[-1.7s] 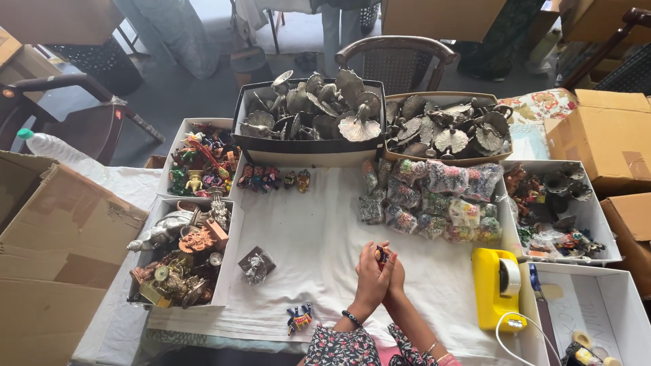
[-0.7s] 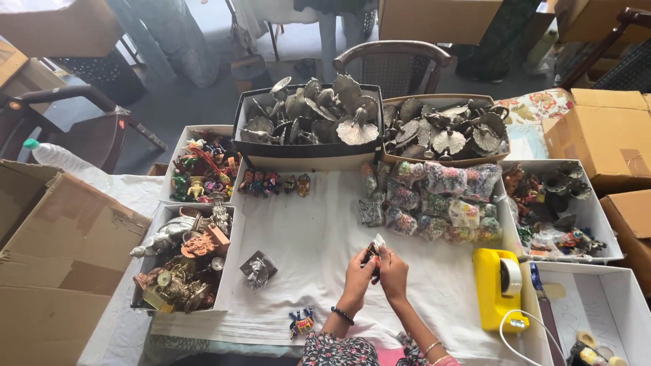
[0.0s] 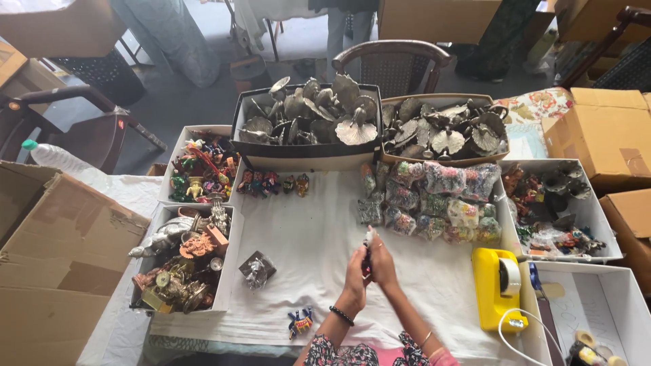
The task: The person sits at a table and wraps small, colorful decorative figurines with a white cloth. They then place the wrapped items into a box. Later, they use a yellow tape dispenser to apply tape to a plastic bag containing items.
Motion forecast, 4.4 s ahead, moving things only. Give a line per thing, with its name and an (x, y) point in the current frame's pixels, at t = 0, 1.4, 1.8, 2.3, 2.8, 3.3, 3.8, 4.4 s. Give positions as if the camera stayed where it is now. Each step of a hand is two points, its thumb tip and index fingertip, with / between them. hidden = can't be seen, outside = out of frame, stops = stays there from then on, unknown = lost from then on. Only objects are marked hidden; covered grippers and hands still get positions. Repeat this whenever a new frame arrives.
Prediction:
dark blue painted elephant figurine with pink feet: (366, 264) (357, 237) (360, 244) (360, 247) (360, 249) (359, 252) (352, 257) hidden
small white wiping cloth: (369, 237) (359, 261) (369, 274) (348, 251) (350, 238) (372, 260) (378, 234) (354, 248)
left hand: (359, 247)/(369, 250) (354, 243)/(371, 232) (347, 245)/(367, 236) (348, 256)/(362, 260) (354, 253)/(370, 246) (348, 241)/(367, 237) (334, 245)/(351, 246) (355, 248)/(373, 243)
right hand: (368, 241)/(369, 227) (362, 239)/(369, 219) (381, 238)/(373, 250) (365, 264)/(364, 267) (357, 243)/(362, 222) (379, 242)/(369, 243) (380, 237)/(390, 219) (358, 229)/(360, 208)

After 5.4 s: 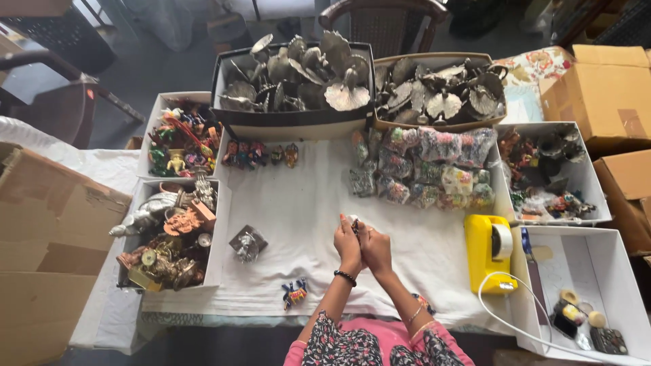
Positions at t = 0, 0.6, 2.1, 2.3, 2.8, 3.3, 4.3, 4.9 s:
dark blue painted elephant figurine with pink feet: (356, 228) (354, 233) (356, 247) (361, 248) (364, 244) (368, 239) hidden (362, 250)
small white wiping cloth: hidden (379, 228) (363, 237) (355, 235) (351, 229) (379, 223) hidden (359, 232)
left hand: (343, 216)/(358, 229) (349, 228)/(353, 226) (353, 240)/(353, 238) (358, 240)/(361, 241) (347, 233)/(353, 236) (370, 237)/(369, 232) (363, 253)/(365, 244) (362, 236)/(364, 242)
right hand: (360, 222)/(357, 231) (394, 213)/(388, 222) (363, 228)/(362, 238) (369, 225)/(368, 233) (357, 233)/(351, 233) (380, 219)/(375, 235) (370, 236)/(372, 241) (366, 231)/(366, 225)

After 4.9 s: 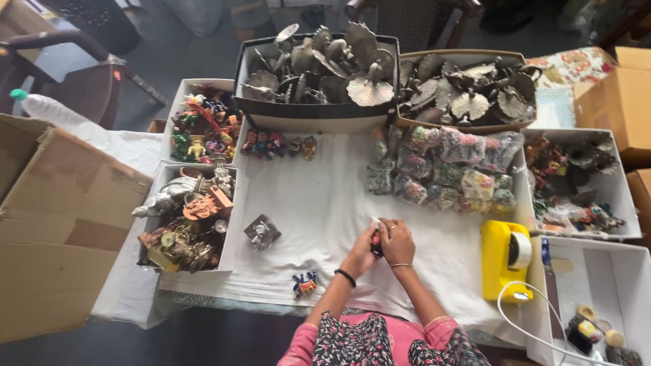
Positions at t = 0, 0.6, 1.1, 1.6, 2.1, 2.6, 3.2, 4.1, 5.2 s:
dark blue painted elephant figurine with pink feet: (376, 242) (360, 250) (366, 247) (372, 244) stops
small white wiping cloth: (375, 224) (373, 239) (356, 223) (206, 213) (222, 215) (241, 211) (258, 215) (287, 221) (287, 221)
left hand: (378, 227)/(379, 234) (356, 236)/(358, 234) (368, 252)/(364, 228) (227, 232)/(226, 225) (242, 234)/(226, 226) (259, 232)/(230, 227) (440, 298)/(444, 290) (417, 265)/(425, 260) (380, 217)/(383, 213)
right hand: (383, 223)/(383, 217) (386, 229)/(383, 238) (381, 223)/(366, 224) (396, 247)/(389, 239) (424, 301)/(417, 294) outside outside outside outside

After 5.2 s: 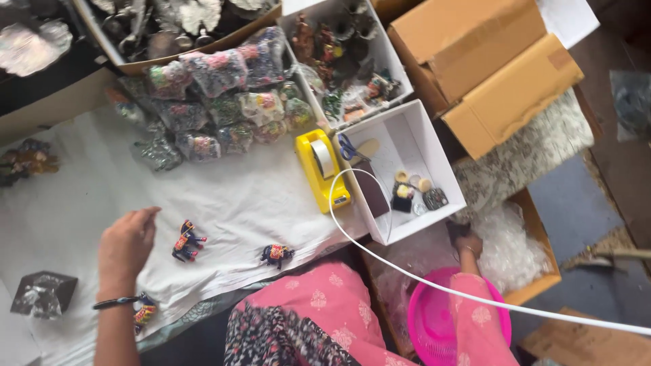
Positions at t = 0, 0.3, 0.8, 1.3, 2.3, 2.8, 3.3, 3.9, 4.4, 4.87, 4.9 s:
dark blue painted elephant figurine with orange saddle: (276, 255) (276, 255) (273, 256) (213, 209) (146, 185) (122, 181) (82, 197) (68, 208) (55, 211) (118, 224) (124, 220)
bundle of clear plastic bags: (509, 247) (509, 247) (490, 240) (502, 249) (510, 246) (516, 245) (515, 240) (495, 236) (514, 257) (526, 244) (533, 246)
left hand: (154, 217)/(157, 210) (80, 249)/(81, 245) (262, 281)/(275, 243) (224, 221)/(205, 199) (164, 196)/(137, 180) (138, 191)/(111, 185) (105, 205)/(97, 212) (86, 214)/(83, 221) (75, 212)/(70, 230) (141, 232)/(115, 223) (141, 232)/(115, 223)
right hand: (453, 227)/(464, 229) (463, 229)/(470, 229) (496, 244)/(493, 250) (459, 245)/(458, 237) (484, 238)/(497, 256) (477, 234)/(502, 247) (478, 241)/(513, 259) (456, 224)/(506, 231) (470, 229)/(488, 241) (520, 255)/(527, 253) (529, 257)/(533, 255)

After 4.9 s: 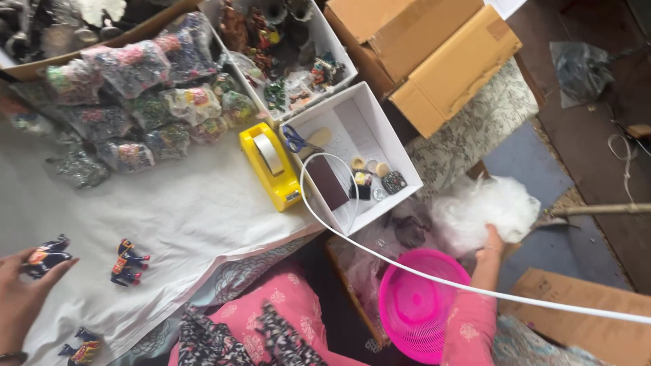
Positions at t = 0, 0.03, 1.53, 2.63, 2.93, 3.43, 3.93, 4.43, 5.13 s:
dark blue painted elephant figurine with orange saddle: (47, 256) (54, 251) (149, 219) stops
bundle of clear plastic bags: (484, 211) (490, 214) (362, 270) (391, 134) (337, 132) (336, 134) (304, 111) (334, 135) (340, 146)
left hand: (77, 261)/(43, 256) (77, 261)/(43, 256) (363, 277)/(367, 251) (394, 148)/(362, 136) (368, 243)/(377, 246) (308, 129)/(303, 86) (221, 82)/(220, 73) (307, 151)/(316, 144) (304, 153)/(314, 142)
right hand: (487, 221)/(493, 218) (495, 222)/(499, 219) (376, 282)/(369, 284) (415, 162)/(417, 158) (356, 153)/(368, 128) (343, 183)/(372, 124) (347, 157)/(359, 123) (339, 152)/(337, 132) (309, 128)/(320, 78)

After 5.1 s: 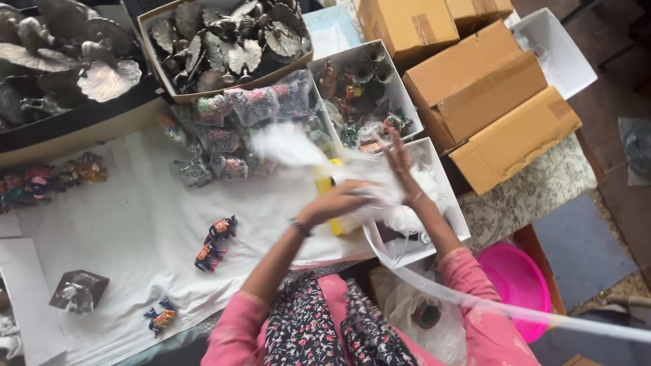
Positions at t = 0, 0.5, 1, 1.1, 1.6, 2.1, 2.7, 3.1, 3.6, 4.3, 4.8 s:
single clear plastic bag: (290, 147) (288, 162) (267, 197) (277, 189) (277, 189) (277, 189) (241, 215) (178, 259) (141, 278) (213, 279) (314, 292)
pale wooden brush: hidden hidden hidden hidden hidden (412, 165) (405, 179) stops
left hand: (372, 200)/(381, 191) (273, 185)/(286, 171) (310, 243)/(296, 224) (315, 235)/(297, 217) (354, 198)/(351, 167) (343, 205)/(344, 187) (243, 239)/(249, 231) (191, 266)/(205, 253) (138, 267)/(157, 254) (259, 277)/(253, 250) (343, 285)/(350, 271)
right hand: (377, 177)/(397, 137) (419, 155)/(411, 146) (414, 176)/(405, 168) (410, 170)/(399, 158) (369, 183)/(371, 178) (399, 167)/(414, 154) (323, 258)/(316, 252) (268, 225)/(268, 224) (243, 222)/(240, 220) (284, 244)/(279, 239) (370, 280)/(369, 266)

